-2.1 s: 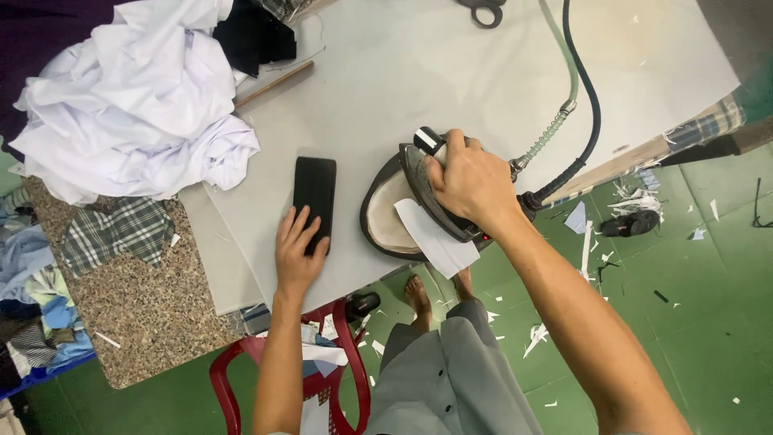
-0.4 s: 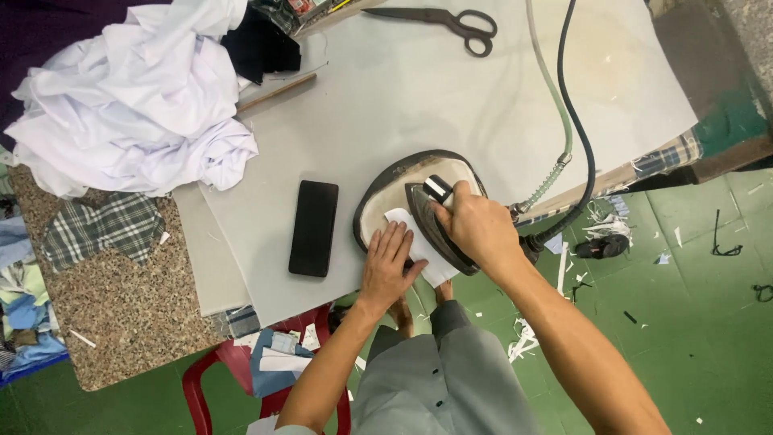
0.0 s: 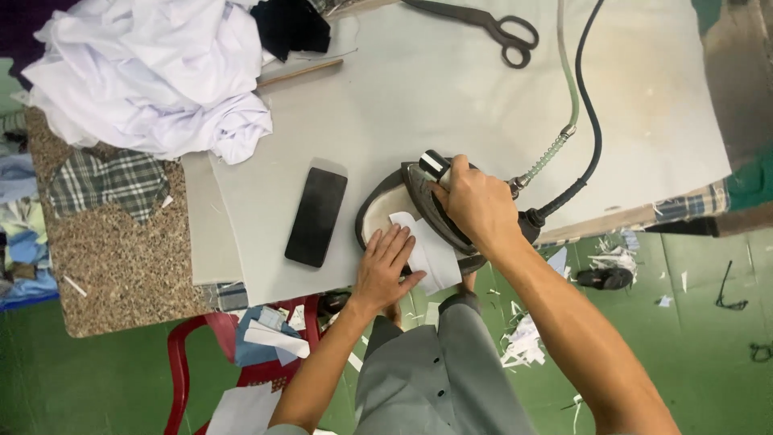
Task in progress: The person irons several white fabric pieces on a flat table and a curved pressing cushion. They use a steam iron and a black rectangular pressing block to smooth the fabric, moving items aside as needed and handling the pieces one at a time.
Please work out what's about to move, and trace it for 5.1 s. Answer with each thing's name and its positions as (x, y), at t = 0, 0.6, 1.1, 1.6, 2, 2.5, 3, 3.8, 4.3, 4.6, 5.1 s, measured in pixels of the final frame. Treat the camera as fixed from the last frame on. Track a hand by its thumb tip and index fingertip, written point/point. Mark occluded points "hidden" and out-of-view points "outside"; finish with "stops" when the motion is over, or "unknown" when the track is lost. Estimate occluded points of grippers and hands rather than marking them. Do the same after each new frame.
steam iron: (449, 208) (469, 195) (550, 169) (576, 149) (569, 152) (512, 273) (486, 274) (459, 252) (459, 250) (457, 249) (452, 241)
black rectangular pressing block: (316, 216) (321, 248) (439, 218) (446, 205) (441, 203) (444, 194) (316, 172) (306, 184) stops
left hand: (427, 270)/(415, 238) (341, 261)/(312, 239) (456, 237)/(441, 208) (466, 219)/(448, 192) (458, 225)/(445, 192) (450, 221)/(446, 184) (326, 194)/(315, 167) (414, 267)/(416, 242) (423, 264)/(410, 235) stops
right hand: (436, 195)/(460, 184) (450, 196)/(468, 179) (530, 158)/(553, 140) (603, 172)/(602, 143) (553, 140)/(561, 114) (498, 286)/(504, 252) (471, 283)/(491, 262) (444, 256)/(467, 239) (447, 259)/(471, 244) (446, 260)/(469, 241) (440, 253)/(463, 233)

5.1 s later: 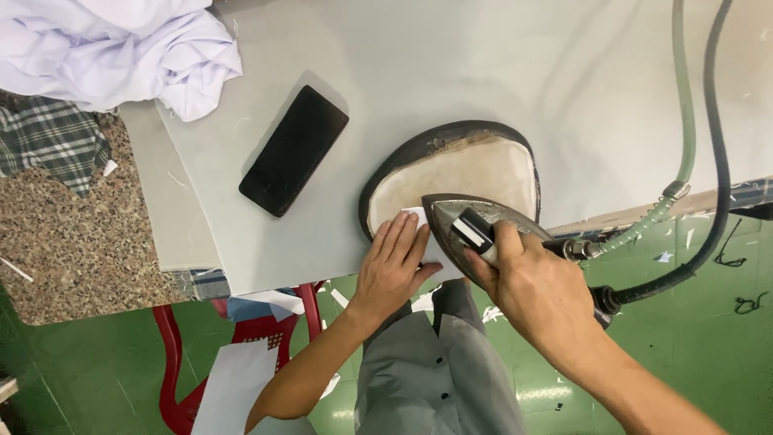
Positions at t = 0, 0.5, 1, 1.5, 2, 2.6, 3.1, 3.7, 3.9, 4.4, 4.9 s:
steam iron: (489, 244) (497, 245) (495, 239) (492, 229) (487, 219) (473, 208) (457, 206) (466, 213) (457, 211) (462, 217) (454, 224)
white fabric collar piece: (435, 250) (437, 245) (439, 246) (444, 250) (448, 248) (453, 248) (456, 247) (456, 243) (458, 247) (449, 241) (432, 244)
left hand: (446, 261)/(430, 224) (447, 259)/(427, 222) (448, 258)/(427, 218) (445, 256)/(425, 222) (448, 257)/(424, 220) (441, 262)/(419, 221) (439, 260)/(415, 225) (423, 253)/(416, 224) (438, 262)/(415, 227) (403, 212)/(400, 218) (492, 277)/(417, 247)
right hand: (473, 259)/(504, 234) (485, 260)/(512, 232) (478, 252)/(508, 226) (478, 244)/(507, 217) (477, 238)/(502, 208) (462, 231)/(495, 205) (443, 220)/(481, 203) (453, 223)/(490, 205) (439, 220)/(481, 201) (439, 224)/(468, 203) (406, 205)/(442, 194)

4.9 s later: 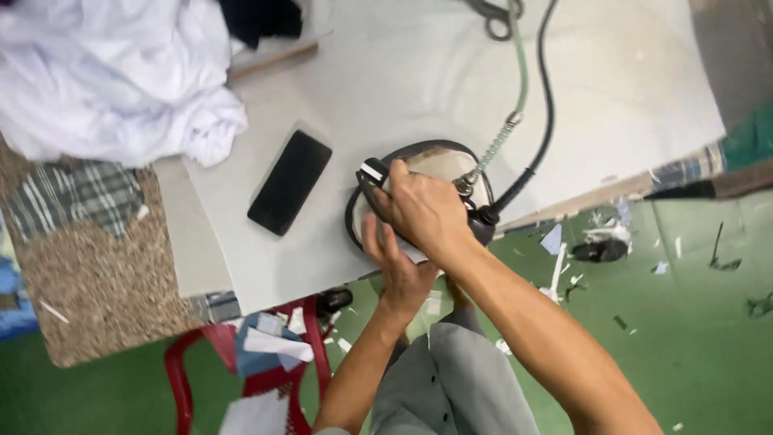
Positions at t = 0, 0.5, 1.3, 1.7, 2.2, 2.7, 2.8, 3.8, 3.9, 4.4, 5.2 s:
steam iron: (411, 203) (412, 214) (410, 211) (396, 195) (413, 197) (494, 197) (514, 196) (558, 123) stops
black rectangular pressing block: (290, 182) (293, 178) (276, 225) (279, 225) (311, 253) (400, 206) (407, 203) (406, 200) (406, 200) (299, 230) (299, 230)
white fabric collar piece: (413, 250) (426, 255) (426, 255) (426, 255) (426, 255) (426, 255) (426, 255) (428, 250) (431, 254) (438, 246) (401, 339)
left hand: (455, 252)/(386, 225) (307, 216)/(285, 185) (306, 234)/(268, 212) (302, 229)/(271, 213) (332, 259)/(300, 250) (425, 222)/(404, 191) (425, 215)/(411, 189) (430, 218)/(411, 192) (431, 221)/(412, 192) (347, 227)/(337, 203) (333, 363)/(340, 344)
right hand: (375, 196)/(402, 187) (374, 195)/(402, 188) (379, 200)/(410, 182) (361, 189)/(389, 177) (379, 206)/(401, 186) (475, 228)/(484, 202) (504, 217)/(513, 193) (455, 287)/(459, 279) (449, 290)/(445, 281) (477, 297)/(465, 293) (435, 365)/(433, 367)

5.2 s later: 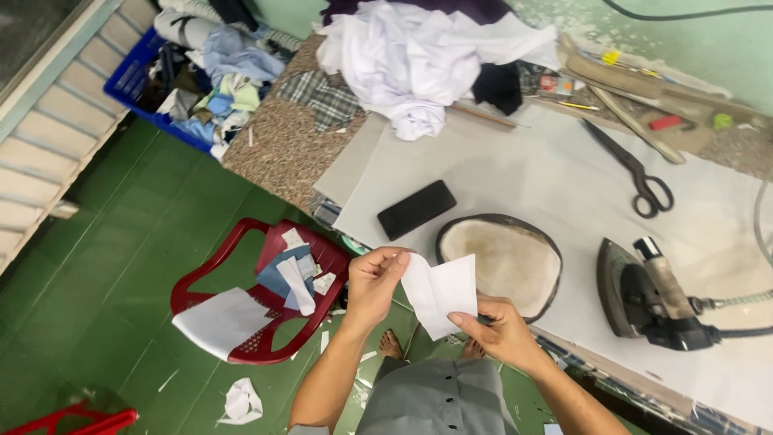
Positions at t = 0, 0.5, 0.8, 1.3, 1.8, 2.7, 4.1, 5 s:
white fabric collar piece: (440, 291) (368, 290) (345, 258) (284, 417) outside outside (265, 412) (457, 282)
left hand: (406, 256)/(413, 255) (321, 261)/(328, 268) (299, 289)/(277, 269) (282, 428)/(281, 429) outside outside outside (430, 329)/(439, 311)
right hand: (451, 316)/(444, 322) (378, 313)/(383, 318) (342, 284)/(343, 285) (281, 396)/(243, 369) outside outside (259, 337)/(254, 334) (518, 222)/(496, 229)

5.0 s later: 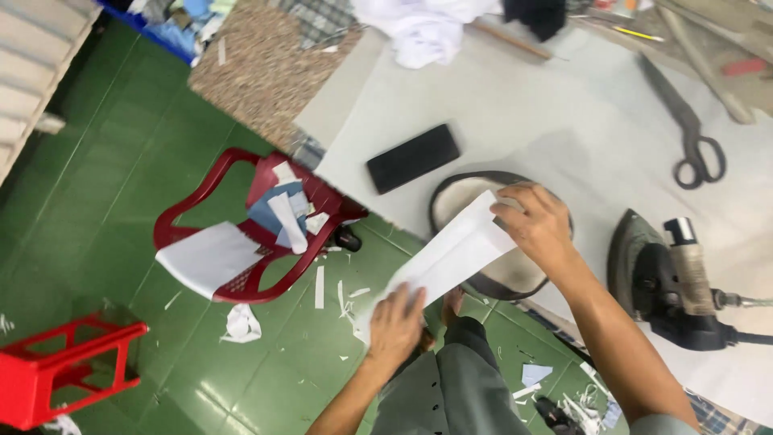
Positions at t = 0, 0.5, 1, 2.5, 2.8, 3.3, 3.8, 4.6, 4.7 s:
steam iron: (662, 284) (684, 251) (648, 261) (710, 302) (711, 312) stops
black rectangular pressing block: (413, 158) (413, 158) (413, 158) (413, 158) (413, 158) (425, 156) (416, 116) stops
white fabric collar piece: (444, 259) (493, 242) (488, 246) (479, 253) (519, 268) (494, 260) (537, 276) (512, 317) (507, 313)
left hand: (409, 304)/(421, 288) (473, 249)/(499, 232) (470, 244)/(491, 227) (438, 252)/(455, 234) (514, 265)/(488, 269) (437, 209)/(450, 170) (506, 297)/(525, 252) (503, 312)/(523, 315) (501, 307)/(515, 310)
right hand: (524, 200)/(496, 208) (657, 276)/(713, 250) (649, 263)/(677, 258) (710, 278)/outside (557, 288)/(567, 264) (516, 266)/(509, 271) (538, 284)/(534, 279) (517, 335)/(531, 332) (519, 331)/(524, 324)

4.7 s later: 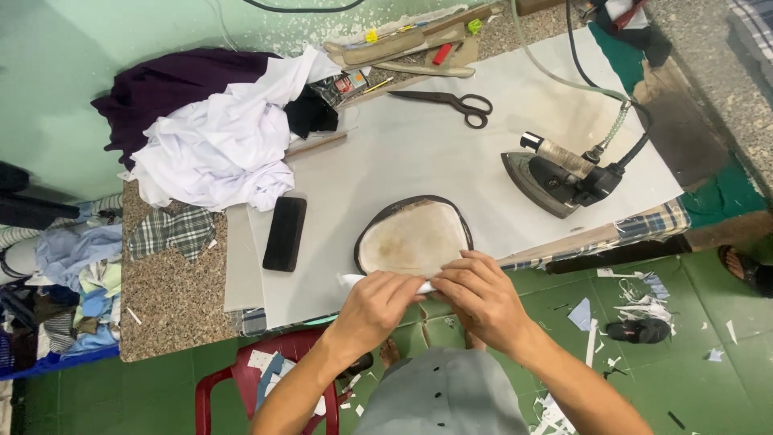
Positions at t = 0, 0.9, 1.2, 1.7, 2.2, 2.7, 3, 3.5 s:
white fabric collar piece: (423, 286) (394, 260) (417, 270) (431, 283) (437, 274) (427, 286) (432, 278) (451, 274)
oval pressing cushion: (413, 240) (426, 244) (433, 246) stops
left hand: (421, 288)/(427, 280) (393, 270)/(390, 258) (412, 281)/(416, 273) (422, 282)/(433, 280) (416, 280)/(422, 281) (413, 288)/(414, 282) (422, 280)/(421, 272) (428, 269)/(429, 270)
right hand: (435, 289)/(432, 283) (453, 250)/(465, 261) (451, 279)/(459, 258) (447, 283)/(441, 281) (473, 267)/(468, 264) (454, 285)/(443, 281) (460, 278)/(442, 273) (473, 276)/(455, 273)

